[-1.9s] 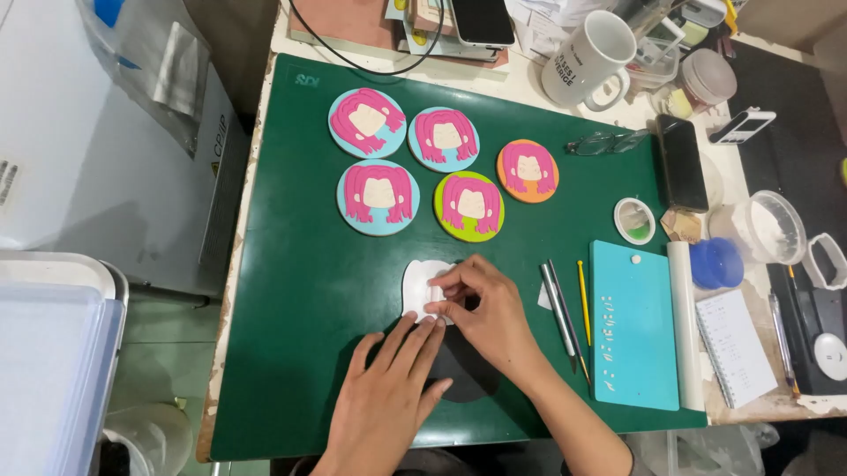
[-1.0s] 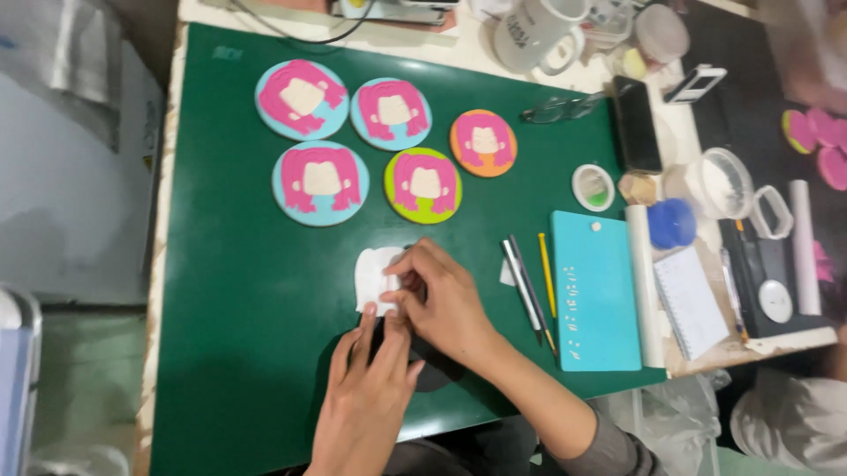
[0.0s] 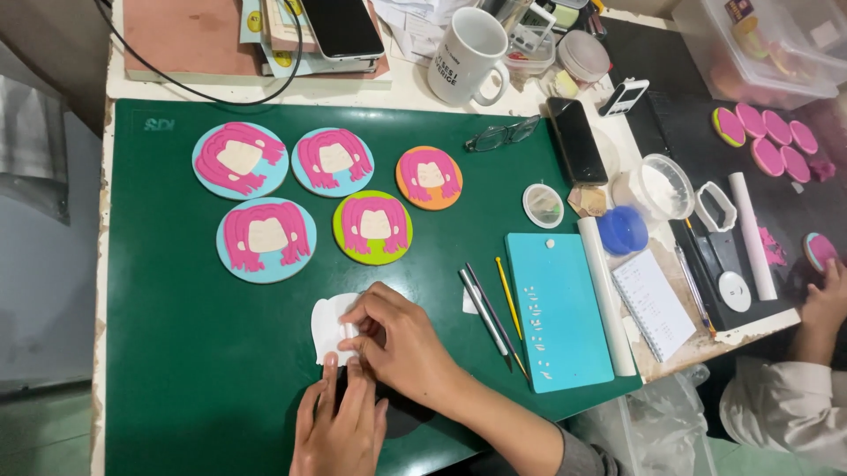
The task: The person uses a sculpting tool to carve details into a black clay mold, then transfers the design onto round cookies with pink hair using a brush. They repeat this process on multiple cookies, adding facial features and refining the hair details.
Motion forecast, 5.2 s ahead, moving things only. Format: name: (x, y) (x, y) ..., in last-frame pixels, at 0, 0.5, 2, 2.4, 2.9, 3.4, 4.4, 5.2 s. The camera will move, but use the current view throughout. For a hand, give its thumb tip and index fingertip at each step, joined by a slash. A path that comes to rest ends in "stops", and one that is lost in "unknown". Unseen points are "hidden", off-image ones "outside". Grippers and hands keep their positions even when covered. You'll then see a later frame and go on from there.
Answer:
white plastic face stamp: (333, 328) (344, 327) (402, 313) (401, 316) (401, 317) (399, 318) (476, 248) (476, 248)
blue cookie with pink-haired face: (266, 239) (266, 239) (266, 239) (266, 239) (266, 239) (266, 239) (284, 241) (272, 383)
silver craft knife: (483, 313) (483, 313) (483, 313) (483, 313) (483, 313) (483, 313) (483, 313) (541, 362)
left hand: (379, 401)/(364, 365) (377, 453)/(364, 400) (431, 405)/(415, 355) (432, 409)/(412, 358) (430, 400)/(416, 361) (431, 414)/(416, 362) (306, 279)/(238, 203) (307, 419)/(223, 366)
right hand: (343, 340)/(348, 328) (342, 346)/(344, 332) (405, 330)/(405, 321) (403, 333)/(404, 321) (406, 330)/(406, 321) (408, 338)/(406, 327) (523, 286)/(520, 281) (514, 374)/(517, 376)

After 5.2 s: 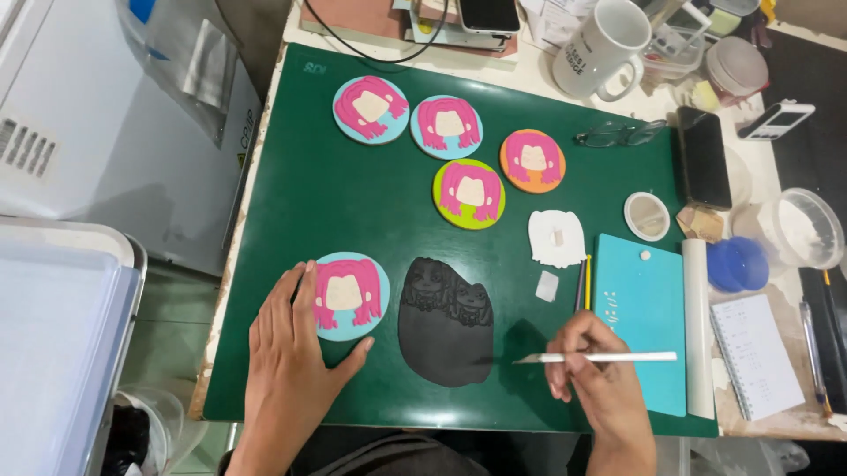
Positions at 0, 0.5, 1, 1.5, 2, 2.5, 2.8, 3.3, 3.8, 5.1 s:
silver craft knife: (598, 357) (694, 356) (536, 355) (410, 355) (413, 330) (413, 321) (415, 325) (425, 328) (523, 326) (509, 337)
left hand: (366, 338)/(315, 267) (357, 349)/(344, 290) (364, 339)/(354, 285) (369, 350)/(358, 289) (373, 341)/(358, 288) (370, 328)/(355, 285) (363, 342)/(360, 301) (360, 331)/(342, 280) (364, 335)/(341, 275) (434, 358)/(426, 368)
right hand: (568, 356)/(571, 361) (674, 328)/(693, 275) unknown

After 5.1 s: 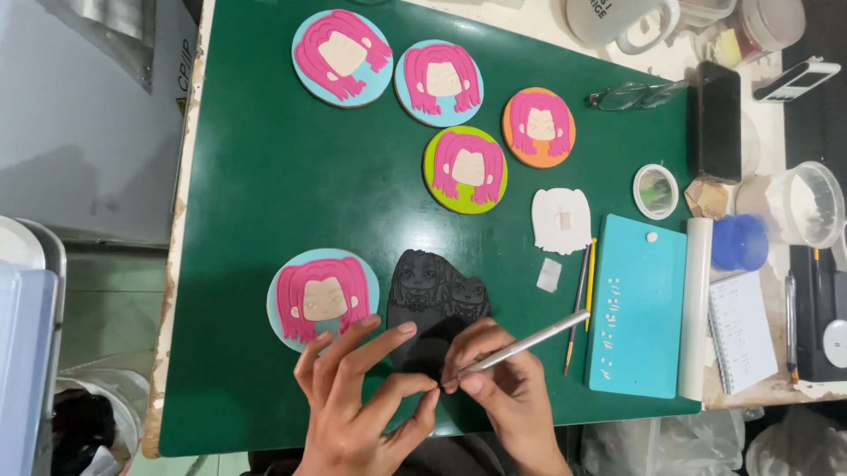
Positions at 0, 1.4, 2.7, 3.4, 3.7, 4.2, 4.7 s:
silver craft knife: (516, 348) (479, 263) (487, 278) (490, 289) (492, 286) stops
left hand: (434, 379)/(425, 391) (331, 341)/(235, 292) (336, 331)/(259, 289) (337, 328)/(264, 287) stops
right hand: (467, 366)/(458, 367) (440, 279)/(447, 259) (438, 286)/(456, 273) (438, 292)/(457, 276) (441, 290)/(458, 271) (448, 285)/(462, 266) (447, 287)/(465, 270)

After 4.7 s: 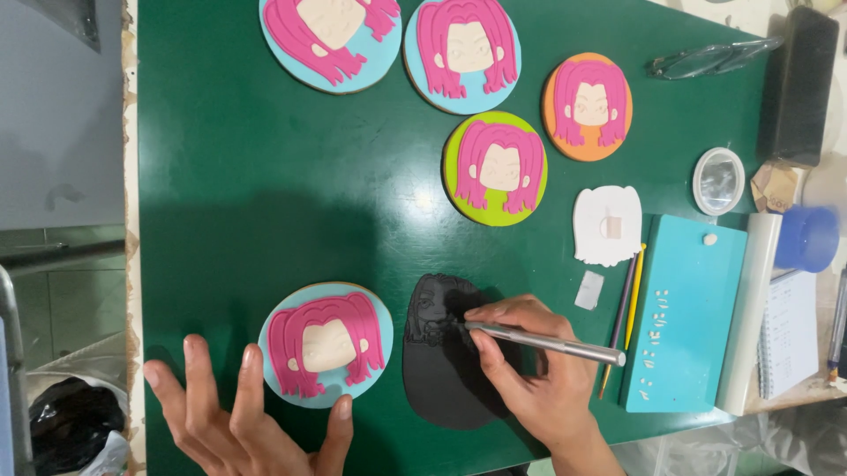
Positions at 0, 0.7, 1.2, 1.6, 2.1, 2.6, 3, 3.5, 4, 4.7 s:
silver craft knife: (540, 341) (595, 342) (550, 377) (545, 374) (567, 378) (512, 417) (507, 414) (503, 414) (519, 406) (532, 394)
right hand: (474, 338)/(498, 321) (528, 339)/(527, 329) (495, 361)/(500, 347) (488, 357)/(496, 345) (509, 358)/(504, 348) (470, 390)/(466, 370) (464, 388)/(461, 368) (465, 392)/(464, 369) (476, 384)/(471, 370) (484, 371)/(479, 362)

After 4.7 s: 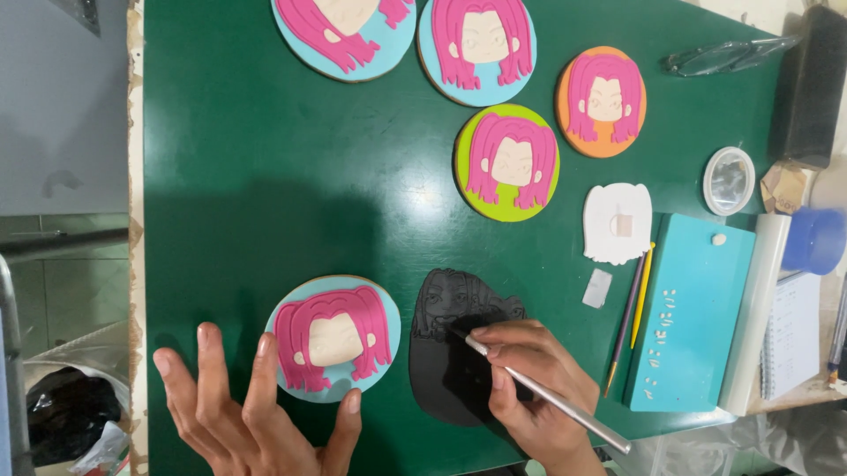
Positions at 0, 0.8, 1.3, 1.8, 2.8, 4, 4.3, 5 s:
blue cookie with pink-haired face: (332, 338) (332, 338) (332, 338) (332, 338) (332, 338) (332, 338) (332, 338) (343, 359)
silver craft knife: (543, 390) (572, 392) (557, 383) (551, 389) (573, 397) (609, 412) (636, 372) outside
thin purple paintbrush: (625, 325) (625, 325) (625, 325) (625, 325) (625, 325) (625, 325) (630, 327) outside
left hand: (353, 389)/(263, 343) (354, 388)/(263, 340) (354, 388)/(263, 342) (353, 389)/(263, 344) (354, 388)/(263, 344) (368, 389)/(272, 338) (376, 394)/(278, 339) (376, 409)/(291, 359)
right hand: (495, 366)/(488, 357) (516, 367)/(516, 357) (507, 362)/(513, 348) (499, 367)/(508, 354) (519, 375)/(529, 360) (601, 365)/(570, 329) (612, 348)/(623, 348) (483, 468)/(489, 454)

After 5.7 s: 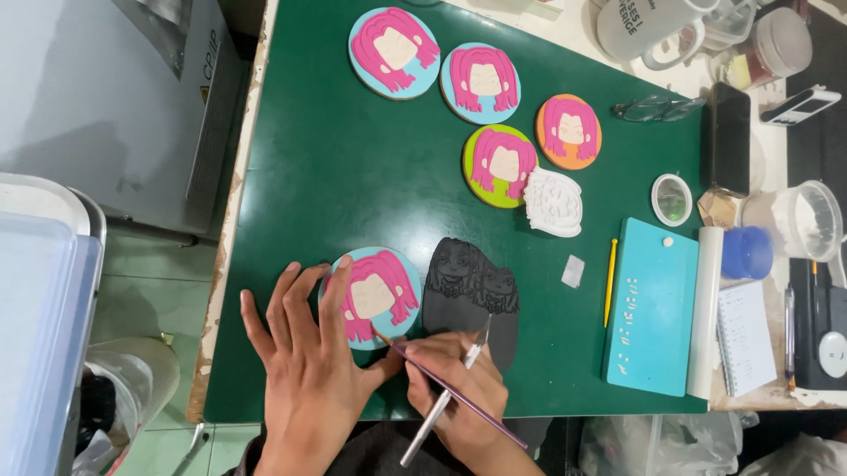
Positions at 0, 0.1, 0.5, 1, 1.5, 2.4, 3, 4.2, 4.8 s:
silver craft knife: (445, 394) (452, 389) (448, 398) (467, 393) (459, 399) (540, 345) (502, 348) (502, 362) (427, 388)
thin purple paintbrush: (453, 393) (457, 382) (456, 393) (479, 388) (464, 388) (594, 280) stops
left hand: (399, 342)/(342, 267) (399, 338)/(341, 269) (391, 334)/(343, 279) (393, 335)/(347, 283) (395, 331)/(349, 281) (396, 336)/(342, 260) (400, 333)/(341, 259) (401, 341)/(349, 266) (369, 402)/(373, 360)
right hand: (413, 364)/(414, 351) (415, 361)/(418, 349) (417, 363)/(420, 353) (428, 361)/(429, 350) (423, 362)/(425, 349) (520, 315)/(500, 295) (478, 305)/(483, 307) (467, 320)/(460, 294) (402, 364)/(388, 339)

